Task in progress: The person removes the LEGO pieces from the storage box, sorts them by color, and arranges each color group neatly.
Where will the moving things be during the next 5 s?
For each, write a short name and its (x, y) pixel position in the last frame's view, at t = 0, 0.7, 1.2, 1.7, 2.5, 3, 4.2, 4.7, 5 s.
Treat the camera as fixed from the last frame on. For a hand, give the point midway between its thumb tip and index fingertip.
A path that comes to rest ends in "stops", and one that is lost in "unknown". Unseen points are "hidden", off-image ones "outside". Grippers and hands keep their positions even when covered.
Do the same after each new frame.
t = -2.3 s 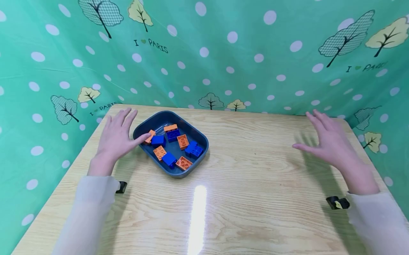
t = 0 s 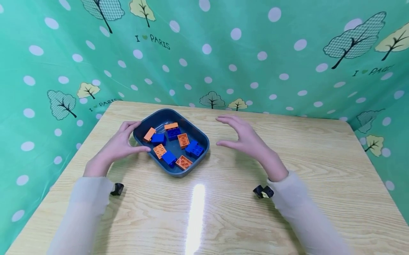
blue LEGO brick: (169, 159) (169, 159) (169, 159) (169, 159) (166, 158) (164, 158) (165, 159) (162, 157) (161, 155)
right hand: (215, 132) (185, 141) (170, 155) (163, 161) (160, 158) (161, 158) (161, 159) (159, 156) (157, 154)

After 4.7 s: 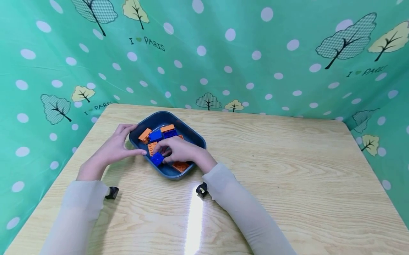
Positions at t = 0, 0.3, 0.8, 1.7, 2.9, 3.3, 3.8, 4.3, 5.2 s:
blue LEGO brick: (157, 159) (156, 157) (155, 156) (162, 149) (193, 127) (207, 123) (219, 123) (227, 124) (231, 131)
right hand: (154, 159) (152, 156) (153, 154) (160, 148) (193, 125) (208, 121) (220, 121) (229, 122) (233, 129)

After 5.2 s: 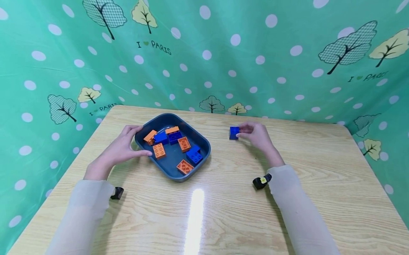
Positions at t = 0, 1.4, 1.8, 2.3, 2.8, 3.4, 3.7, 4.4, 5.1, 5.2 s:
right hand: (236, 131) (237, 126) (230, 121) (199, 124) (168, 135) (158, 144) (158, 144) (157, 134) (157, 137) (157, 138)

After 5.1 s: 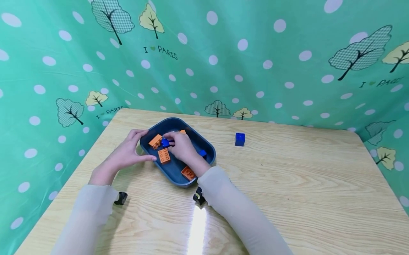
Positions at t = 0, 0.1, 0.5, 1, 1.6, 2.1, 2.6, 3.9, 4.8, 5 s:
blue LEGO brick: (165, 143) (166, 143) (168, 146) (168, 144) (164, 143) (163, 138) (183, 130) (254, 128) (253, 140) (251, 141)
right hand: (162, 141) (162, 142) (164, 144) (164, 145) (164, 142) (163, 138) (184, 130) (257, 129) (255, 139) (254, 140)

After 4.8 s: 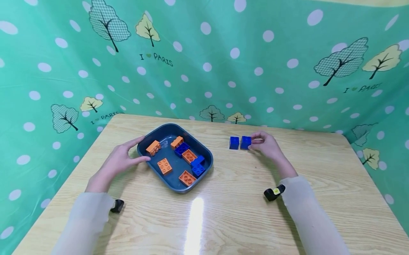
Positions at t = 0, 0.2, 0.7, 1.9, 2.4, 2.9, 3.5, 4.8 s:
long blue LEGO brick: (181, 149) (181, 149) (181, 149) (181, 149) (181, 149) (181, 149) (181, 149) (170, 159)
right hand: (248, 142) (247, 143) (246, 143) (233, 132) (205, 136) (179, 144) (167, 150) (169, 156)

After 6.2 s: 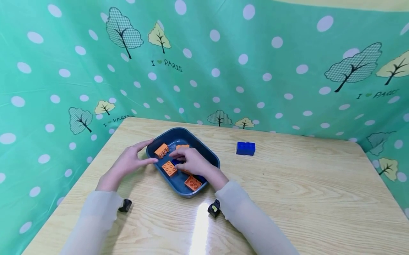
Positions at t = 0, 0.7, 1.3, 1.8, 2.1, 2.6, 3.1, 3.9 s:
long blue LEGO brick: (177, 162) (179, 160) (173, 154) (174, 149) (172, 148) (173, 150) (182, 149) (214, 139)
right hand: (168, 162) (172, 161) (168, 153) (170, 148) (171, 148) (175, 149) (185, 148) (218, 139)

